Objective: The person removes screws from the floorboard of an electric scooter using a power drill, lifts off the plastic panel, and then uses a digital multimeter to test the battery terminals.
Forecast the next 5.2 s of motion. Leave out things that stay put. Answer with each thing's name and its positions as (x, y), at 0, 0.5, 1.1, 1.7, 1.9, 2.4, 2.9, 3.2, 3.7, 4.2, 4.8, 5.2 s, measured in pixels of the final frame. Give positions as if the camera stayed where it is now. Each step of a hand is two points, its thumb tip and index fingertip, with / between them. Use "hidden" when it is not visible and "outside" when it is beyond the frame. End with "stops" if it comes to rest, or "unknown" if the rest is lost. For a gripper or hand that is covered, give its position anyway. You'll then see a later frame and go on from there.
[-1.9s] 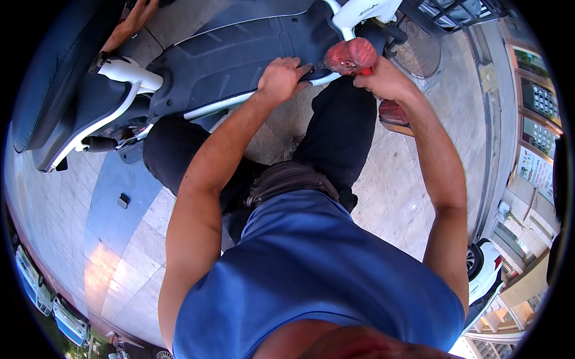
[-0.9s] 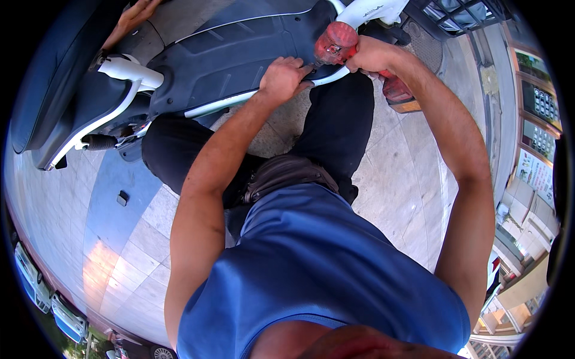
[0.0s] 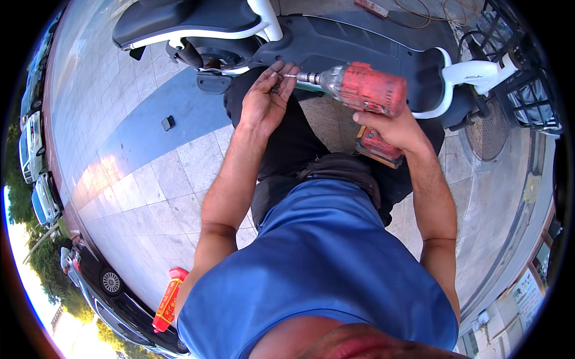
red cordless power drill: (367, 92) (350, 91) (352, 99) (346, 81) (336, 64) (317, 39) (299, 24) (300, 20) (288, 25) (287, 26) (351, 60) (358, 63)
left hand: (272, 74)/(281, 62) (264, 71)/(273, 60) (268, 68)/(282, 60) (271, 70)/(276, 64) (271, 62)/(275, 57) (282, 62)/(287, 55) (281, 64)/(285, 56) (281, 64)/(285, 56) (256, 85)/(263, 71) (251, 74)/(261, 67) (256, 57)/(269, 52) (270, 52)/(280, 52)
right hand: (360, 119)/(358, 93) (338, 114)/(340, 89) (341, 119)/(344, 97) (338, 106)/(336, 82) (331, 88)/(327, 69) (320, 61)/(324, 57) (312, 45)/(318, 42) (314, 41)/(320, 39) (309, 43)/(315, 41) (309, 43)/(313, 36) (339, 84)/(338, 72) (344, 86)/(344, 78)

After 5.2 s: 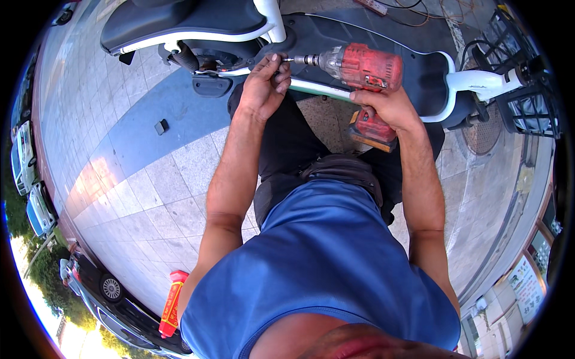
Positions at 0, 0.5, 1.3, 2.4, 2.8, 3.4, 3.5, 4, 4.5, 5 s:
red cordless power drill: (368, 72) (361, 72) (314, 0) (300, 1) (302, 1) outside outside (374, 88) (385, 101) (366, 52)
left hand: (274, 56)/(285, 56) (299, 43)/(300, 50) (311, 29)/(290, 20) (314, 73)/(316, 63) (293, 77)/(302, 72) (261, 88)/(269, 92) (257, 90)/(266, 95) (272, 69)/(282, 64) (284, 76)/(293, 70) (307, 37)/(312, 33)
right hand: (353, 96)/(354, 87) (363, 86)/(364, 71) (325, 11)/(326, 10) (316, 8)/(317, 7) (317, 13)/(320, 11) outside (339, 1)/outside (361, 115)/(362, 96) (367, 126)/(369, 94) (363, 74)/(364, 58)

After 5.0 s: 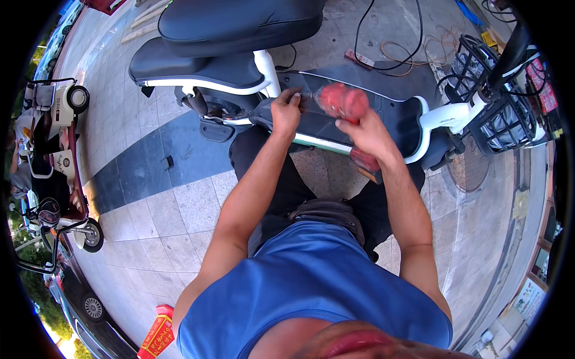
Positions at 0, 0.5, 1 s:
red cordless power drill: (343, 104) (304, 54) (313, 61)
left hand: (298, 93)/(303, 90) (288, 75)/(273, 71) (297, 72)/(278, 68)
right hand: (340, 124)/(342, 110) (307, 67)/(309, 68) (297, 59)/(299, 59)

